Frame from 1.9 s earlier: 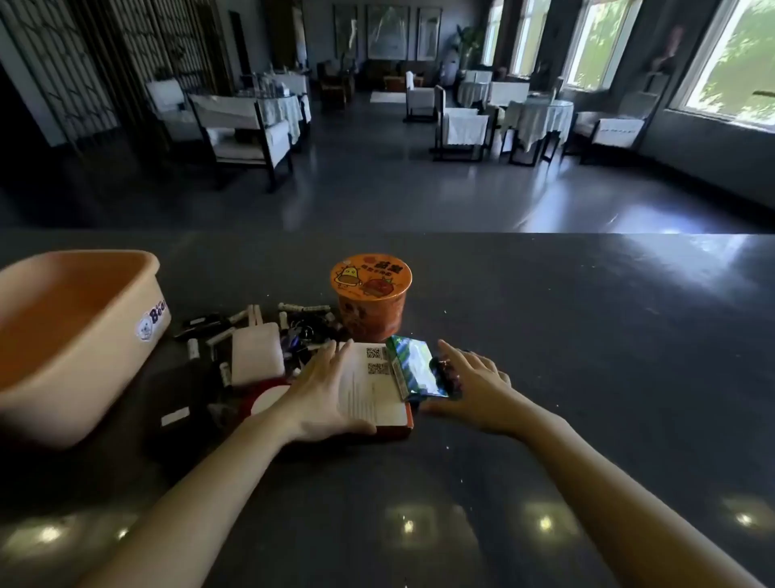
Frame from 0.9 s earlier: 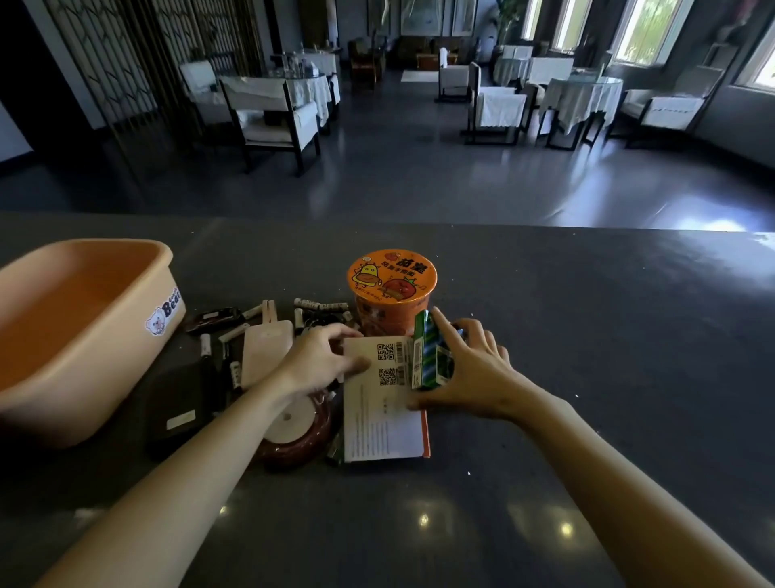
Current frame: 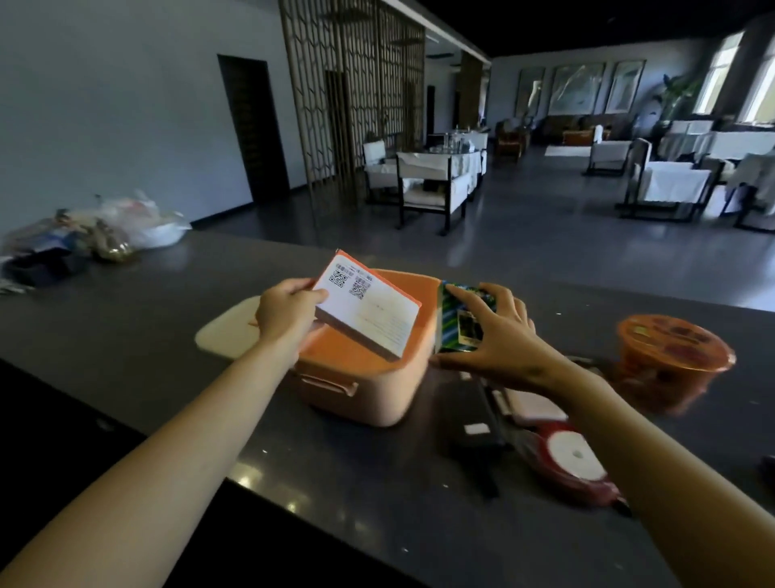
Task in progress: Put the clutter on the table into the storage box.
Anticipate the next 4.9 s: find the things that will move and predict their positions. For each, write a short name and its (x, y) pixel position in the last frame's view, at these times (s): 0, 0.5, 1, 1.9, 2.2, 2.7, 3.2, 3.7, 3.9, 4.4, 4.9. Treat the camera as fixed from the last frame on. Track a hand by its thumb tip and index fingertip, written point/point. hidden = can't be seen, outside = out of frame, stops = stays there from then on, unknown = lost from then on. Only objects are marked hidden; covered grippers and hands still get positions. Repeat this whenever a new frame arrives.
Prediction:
white box with QR codes: (366, 304) (356, 312) (374, 359) (372, 392) stops
green and blue striped box: (465, 319) (403, 299) (418, 295) (388, 308) (361, 375) (361, 387) (355, 384) stops
orange instant noodle cup: (670, 361) (670, 361) (670, 361) (670, 361) (670, 361) (670, 361) (670, 361) (670, 361) (670, 361) (670, 355) (593, 257)
left hand: (322, 292)/(316, 278) (332, 288)/(332, 281) (356, 325)/(349, 330) (362, 288)/(370, 264) (348, 287)/(352, 267) (346, 288)/(352, 273) (359, 288)/(368, 268) (517, 312)/(524, 278) (589, 335)/(581, 294) (685, 381)/(648, 314) (598, 279)/(578, 237)
right hand: (430, 358)/(448, 281) (371, 324)/(398, 272) (385, 315)/(417, 272) (349, 320)/(399, 285) (332, 344)/(377, 348) (336, 362)/(364, 348) (368, 329)/(391, 296) (582, 349)/(613, 314) (669, 373)/(698, 337) (713, 362)/(747, 342) (654, 334)/(680, 299)

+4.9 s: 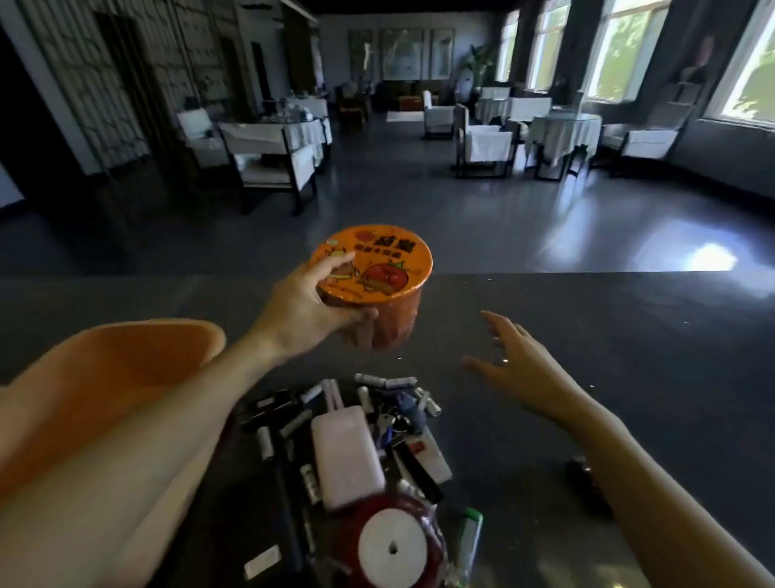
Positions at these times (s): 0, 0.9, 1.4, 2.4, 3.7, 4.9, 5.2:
orange instant noodle cup: (374, 282) (102, 390) (88, 402) (83, 397) (88, 405) stops
left hand: (378, 317)/(358, 253) (77, 433)/(103, 352) (84, 448)/(118, 370) (67, 414)/(123, 360) (202, 439)/(235, 347) outside/(269, 456) (297, 586)/(274, 456)
right hand: (458, 359)/(479, 305) (123, 382)/(144, 327) (148, 399)/(176, 341) (205, 387)/(205, 336) (320, 398)/(339, 339) (328, 522)/(322, 405) (331, 519)/(317, 405)

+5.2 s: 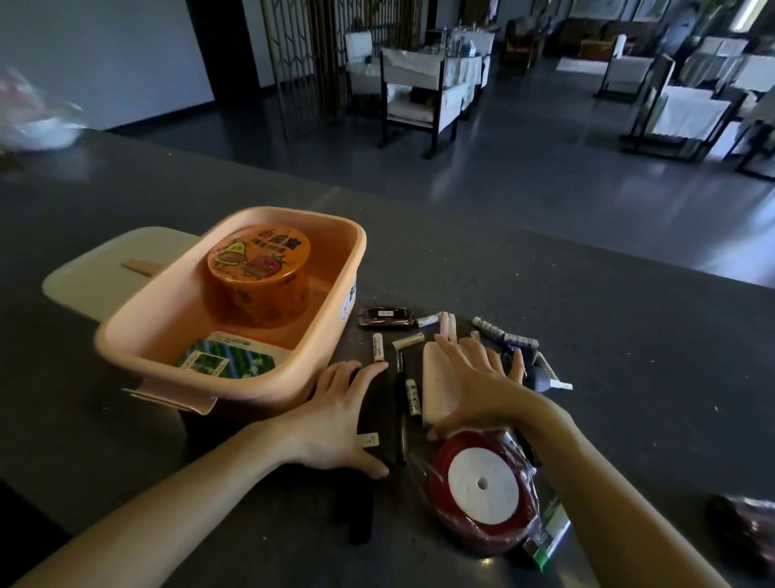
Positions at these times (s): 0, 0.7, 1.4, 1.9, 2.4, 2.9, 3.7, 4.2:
pink power bank: (448, 381) (473, 326) (239, 262) (248, 267) (270, 268) (272, 280) (271, 307) (232, 291)
black power bank with strap: (367, 418) (385, 400) (163, 225) (204, 249) (210, 248) (213, 248) (209, 245) (216, 248)
left hand: (389, 475)/(389, 361) (410, 476)/(421, 325) (182, 279)/(210, 164) (212, 296)/(255, 203) (216, 292)/(258, 208) (218, 293)/(259, 209) (213, 288)/(254, 205) (217, 292)/(265, 208)
right hand: (426, 436)/(435, 332) (449, 370)/(483, 275) (231, 306)/(288, 221) (239, 315)/(294, 236) (267, 316)/(300, 233) (274, 321)/(301, 238) (296, 314)/(298, 290) (314, 269)/(350, 225)

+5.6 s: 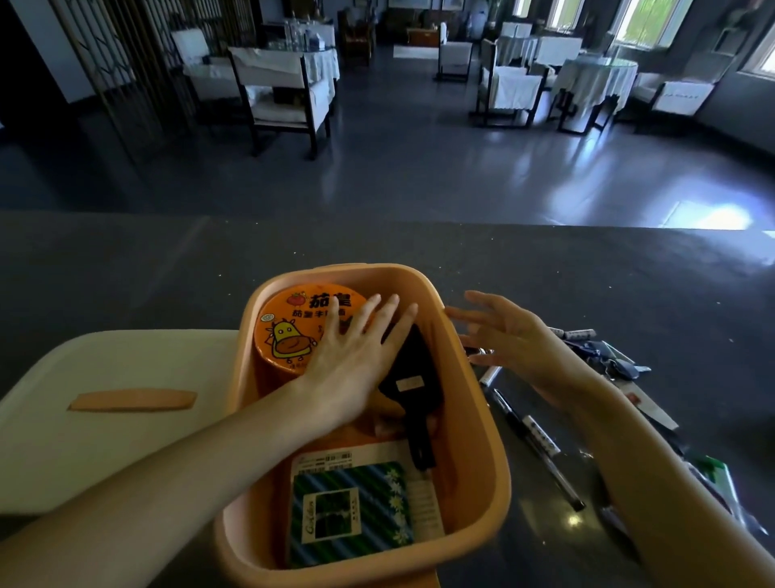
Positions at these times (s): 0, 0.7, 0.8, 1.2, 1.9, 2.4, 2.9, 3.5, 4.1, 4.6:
red ribbon roll: (688, 503) (688, 503) (688, 503) (711, 519) (618, 455) (332, 424) (320, 440) (331, 444) (342, 431) (342, 431)
left hand: (406, 400)/(413, 297) (417, 374)/(423, 285) (492, 349)/(477, 267) outside/(705, 440) (700, 534)/(622, 392) (366, 500)/(339, 364) (345, 488)/(356, 379) (330, 457)/(324, 425) (342, 446)/(342, 377) (360, 442)/(355, 388)
right hand: (466, 329)/(465, 292) (634, 404)/(623, 361) (658, 401)/(647, 362) (746, 427)/(730, 400) (631, 392)/(610, 366) (419, 396)/(403, 346) (430, 398)/(414, 366) (429, 401)/(412, 370) (463, 396)/(430, 370) (466, 408)/(446, 376)

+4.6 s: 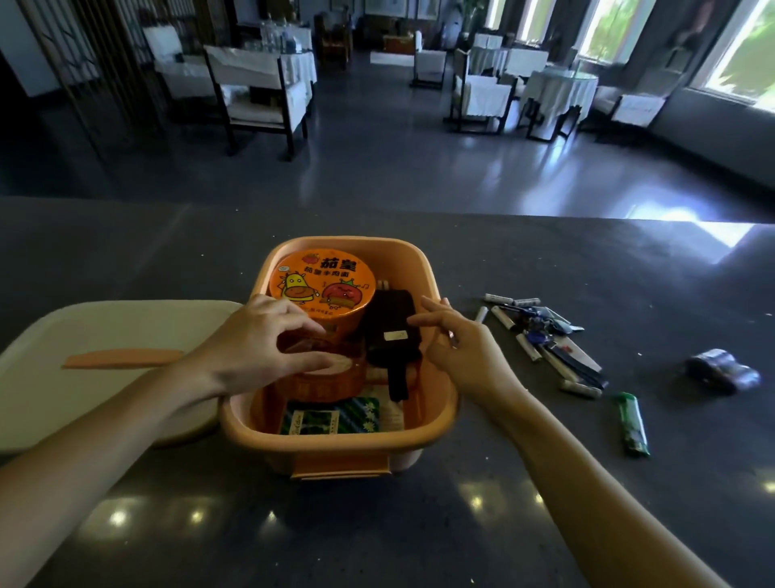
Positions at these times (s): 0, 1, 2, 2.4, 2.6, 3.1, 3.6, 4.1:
bunch of keys with blue fob: (541, 327) (551, 325) (564, 277) (539, 241) (494, 237) (425, 324) (408, 388) (400, 404)
small white battery: (556, 317) (556, 317) (544, 315) (552, 296) (533, 289) (453, 294) (447, 304) (405, 319)
left hand: (331, 355)/(329, 331) (563, 340)/(534, 300) (567, 276)/(561, 251) (533, 231)/(541, 205) (490, 209)/(490, 185) (434, 310)/(429, 291) (406, 377)/(409, 345) (354, 343)/(350, 309)
right hand: (421, 344)/(404, 317) (638, 348)/(633, 333) (544, 312)/(537, 307) (552, 295)/(544, 289) (535, 288)/(528, 285) (449, 297)/(447, 290) (443, 305)/(439, 298) (402, 320)/(397, 307)

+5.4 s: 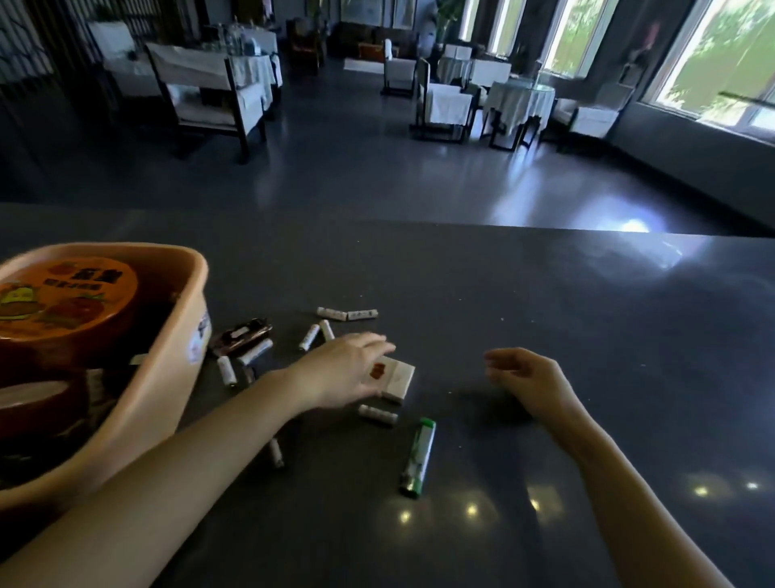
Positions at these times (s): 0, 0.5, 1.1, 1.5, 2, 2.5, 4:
white cigarette pack with red emblem: (387, 377) (391, 366) (198, 281) (1, 351) outside outside outside
dark red shrink-wrapped pack: hidden (525, 385) (309, 287) (80, 295) (81, 323) (103, 365) (82, 400)
left hand: (386, 386)/(399, 334) (405, 388)/(400, 341) (223, 315)/(204, 250) outside/(33, 307) outside/(27, 414) outside/(1, 320) (378, 422)/(388, 382)
right hand: (484, 374)/(483, 355) (507, 404)/(525, 345) (286, 321)/(298, 233) (57, 329)/(84, 230) (61, 353)/(86, 259) (39, 372)/(100, 335) (404, 412)/(405, 379)

